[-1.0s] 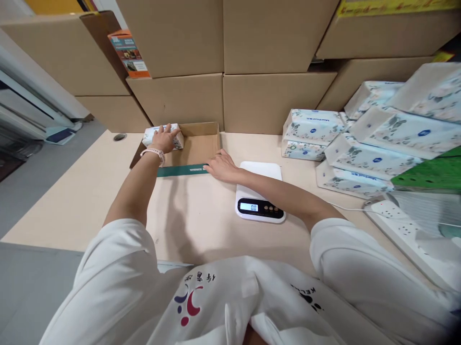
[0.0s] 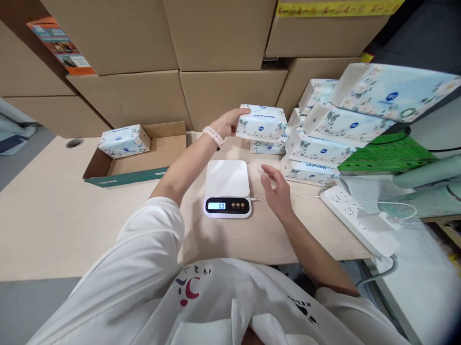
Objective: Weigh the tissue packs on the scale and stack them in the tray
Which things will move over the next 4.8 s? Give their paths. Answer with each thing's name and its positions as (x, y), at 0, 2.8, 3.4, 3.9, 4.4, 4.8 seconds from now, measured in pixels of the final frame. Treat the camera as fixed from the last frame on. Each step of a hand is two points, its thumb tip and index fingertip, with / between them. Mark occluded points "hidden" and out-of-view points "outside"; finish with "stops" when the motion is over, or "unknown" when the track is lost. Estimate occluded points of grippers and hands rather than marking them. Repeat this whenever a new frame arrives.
white floral tissue pack: (261, 124) (234, 171) (234, 171) (233, 172) (219, 163) (160, 138)
left hand: (253, 110)/(253, 112) (199, 156)/(211, 161) unknown
right hand: (263, 173)/(261, 165) (267, 174)/(257, 164) (269, 174)/(259, 163) (268, 174)/(259, 163) (229, 184)/(238, 152) (170, 151)/(173, 127)

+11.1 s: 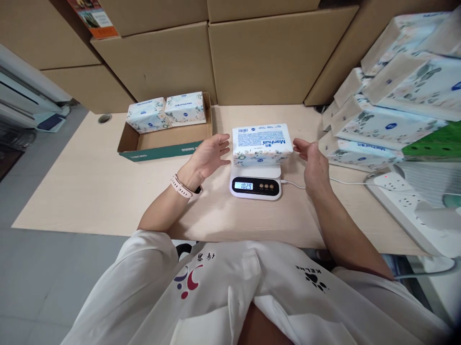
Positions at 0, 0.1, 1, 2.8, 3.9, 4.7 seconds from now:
white floral tissue pack: (262, 145) (262, 145) hidden (145, 132) stops
white floral tissue pack: (447, 34) (447, 34) hidden outside (260, 147) (260, 147)

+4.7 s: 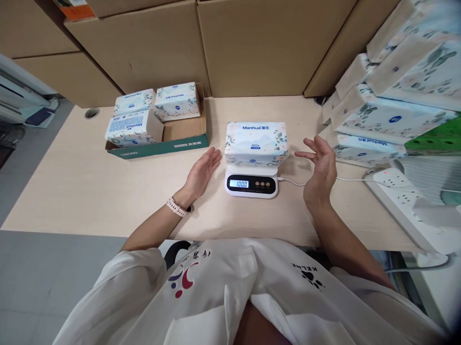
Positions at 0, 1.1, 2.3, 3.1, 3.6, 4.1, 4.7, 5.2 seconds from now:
white floral tissue pack: (256, 144) (256, 144) (256, 144) (256, 144) (212, 125) (166, 104) (171, 122) (172, 122)
left hand: (209, 154)/(217, 146) (209, 153)/(217, 147) (204, 149)/(218, 145) (201, 148)/(221, 141) (214, 155)/(222, 133) (162, 125)/(129, 88) (176, 128)/(166, 115) unknown
right hand: (324, 159)/(313, 138) (326, 156)/(305, 142) (317, 157)/(291, 147) (306, 158)/(288, 139) unknown

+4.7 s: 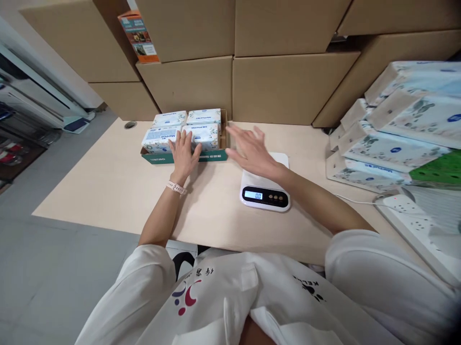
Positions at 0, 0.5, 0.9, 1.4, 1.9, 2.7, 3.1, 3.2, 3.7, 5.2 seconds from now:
white floral tissue pack: (419, 118) (419, 118) (460, 105) (274, 162) stops
right hand: (226, 148)/(226, 128) outside unknown

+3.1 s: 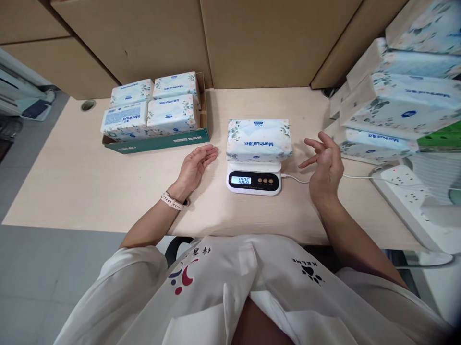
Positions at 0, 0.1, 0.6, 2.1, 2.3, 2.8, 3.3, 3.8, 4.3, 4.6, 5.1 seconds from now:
white floral tissue pack: (259, 140) (259, 140) (259, 140) (259, 140) (258, 139) (161, 50) (118, 82) (115, 76) stops
white floral tissue pack: (400, 105) (400, 105) (400, 105) (400, 105) (400, 105) (400, 105) (400, 105) (400, 105) (406, 100) (344, 100) (261, 132)
left hand: (207, 150)/(211, 147) (208, 150)/(211, 148) (209, 150)/(212, 147) (213, 150)/(216, 148) (229, 151)/(232, 138) (148, 89)/(126, 48) (112, 80)/(99, 66) (198, 62)/(176, 1) (394, 81)/(360, 79) (319, 127)/(309, 92) (232, 149)/(231, 130)
right hand: (327, 149)/(316, 133) (326, 149)/(314, 134) (321, 148)/(309, 136) (323, 147)/(299, 145) unknown

